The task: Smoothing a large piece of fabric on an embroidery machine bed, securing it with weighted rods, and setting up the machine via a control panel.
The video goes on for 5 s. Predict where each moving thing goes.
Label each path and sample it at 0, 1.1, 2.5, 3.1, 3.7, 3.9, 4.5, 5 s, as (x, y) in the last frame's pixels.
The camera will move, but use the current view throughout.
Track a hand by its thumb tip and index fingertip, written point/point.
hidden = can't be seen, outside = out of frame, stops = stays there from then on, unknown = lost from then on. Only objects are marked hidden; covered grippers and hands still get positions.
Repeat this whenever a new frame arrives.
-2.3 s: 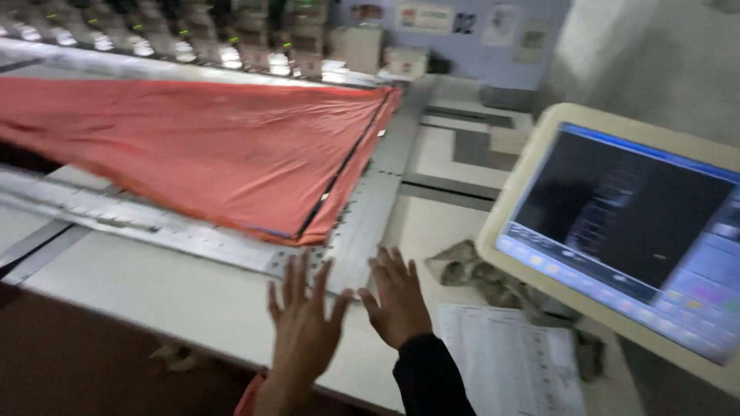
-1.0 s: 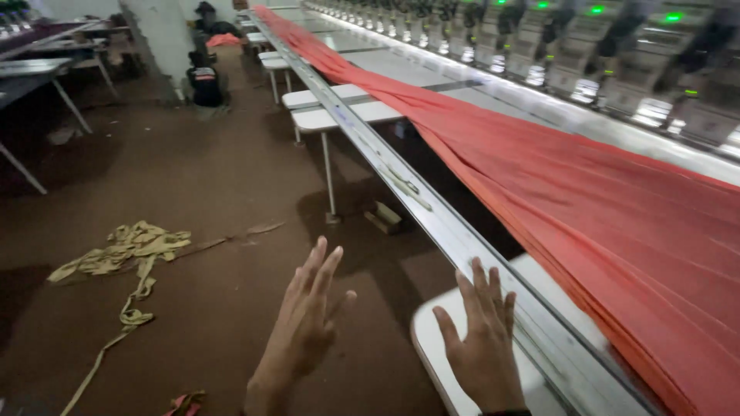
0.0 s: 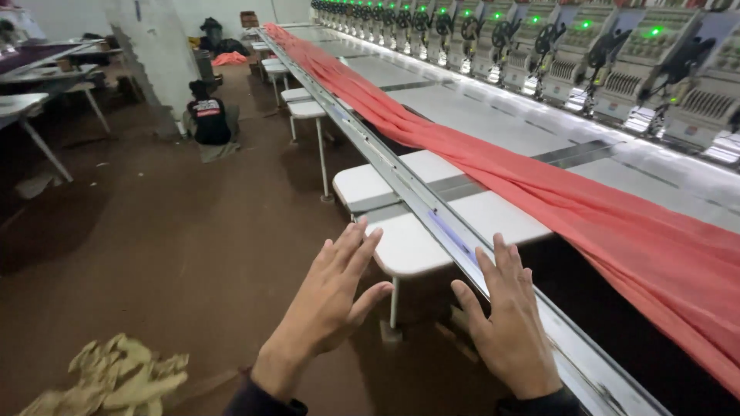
left hand: (388, 288)/(379, 232) (295, 74)/(297, 59) (291, 47)/(296, 38) (291, 41)/(297, 33) (260, 43)/(268, 39) (248, 31)/(255, 27) (207, 18)/(215, 13) (205, 8)/(209, 4)
right hand: (457, 286)/(478, 246) (320, 76)/(330, 64) (303, 49)/(312, 40) (302, 47)/(312, 40) (276, 43)/(286, 37) (264, 31)/(275, 27) (222, 23)/(233, 19) (217, 11)/(225, 7)

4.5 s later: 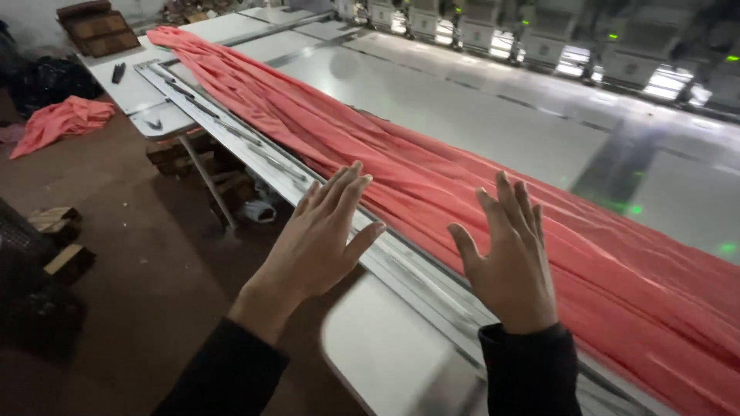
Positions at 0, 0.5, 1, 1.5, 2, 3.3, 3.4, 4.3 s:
left hand: (383, 228)/(369, 176) (104, 58)/(101, 35) outside outside outside outside outside outside
right hand: (453, 229)/(477, 191) (151, 59)/(167, 37) outside outside outside outside outside outside

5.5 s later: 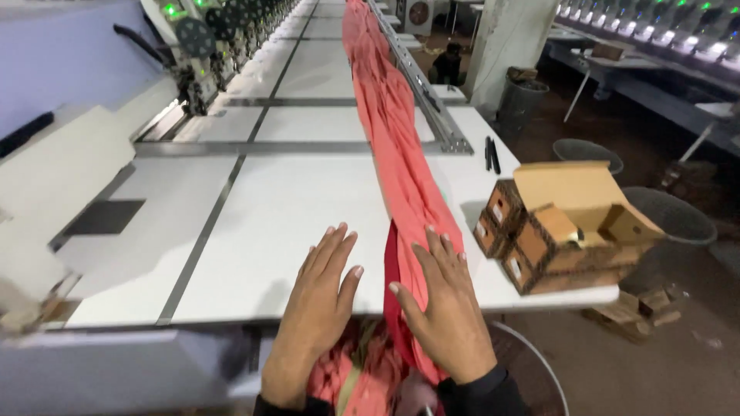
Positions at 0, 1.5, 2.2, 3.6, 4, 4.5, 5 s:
left hand: (357, 269)/(354, 235) (370, 137)/(365, 119) (394, 207)/(382, 175) outside outside (657, 76)/(653, 62) (598, 55)/(598, 40)
right hand: (395, 285)/(412, 245) (405, 145)/(415, 125) (439, 205)/(453, 163) outside outside (638, 76)/(634, 58) (595, 50)/(589, 34)

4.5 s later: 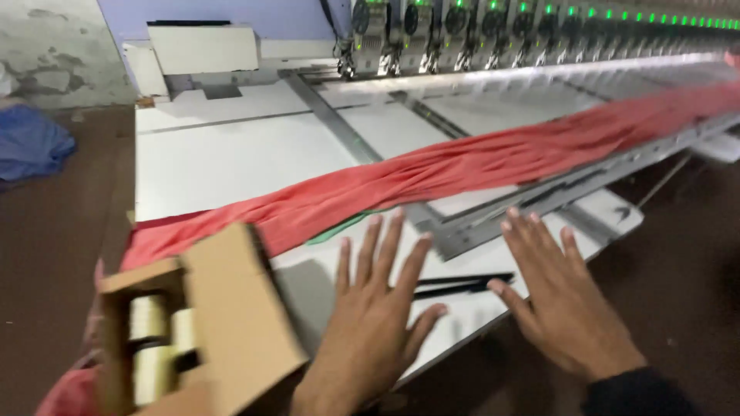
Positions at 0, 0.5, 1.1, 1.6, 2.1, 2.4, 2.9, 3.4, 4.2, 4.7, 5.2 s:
left hand: (446, 306)/(428, 238) (610, 218)/(603, 170) (673, 133)/(669, 100) (680, 86)/(667, 76) (678, 66)/(666, 57) (663, 69)/(652, 61) (672, 55)/(658, 45) (694, 62)/(681, 49) outside (728, 77)/(724, 68) (725, 74)/(725, 64)
right hand: (494, 289)/(504, 224) (637, 210)/(640, 157) (704, 124)/(699, 97) (692, 93)/(685, 76) (689, 72)/(685, 54) (679, 78)/(673, 61) (683, 69)/(684, 53) (711, 65)/(710, 47) outside outside outside

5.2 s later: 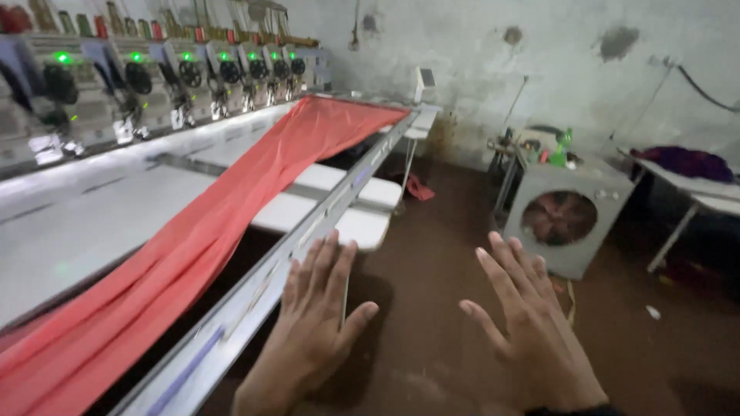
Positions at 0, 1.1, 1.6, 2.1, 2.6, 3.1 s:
left hand: (375, 307)/(354, 243) (448, 119)/(443, 105) (457, 103)/(454, 92) (453, 98)/(449, 90) (449, 89)/(444, 83) (439, 86)/(433, 80)
right hand: (469, 307)/(481, 249) (466, 129)/(468, 115) (471, 105)/(472, 95) (464, 100)/(463, 94) (455, 93)/(454, 89) (437, 90)/(435, 87)

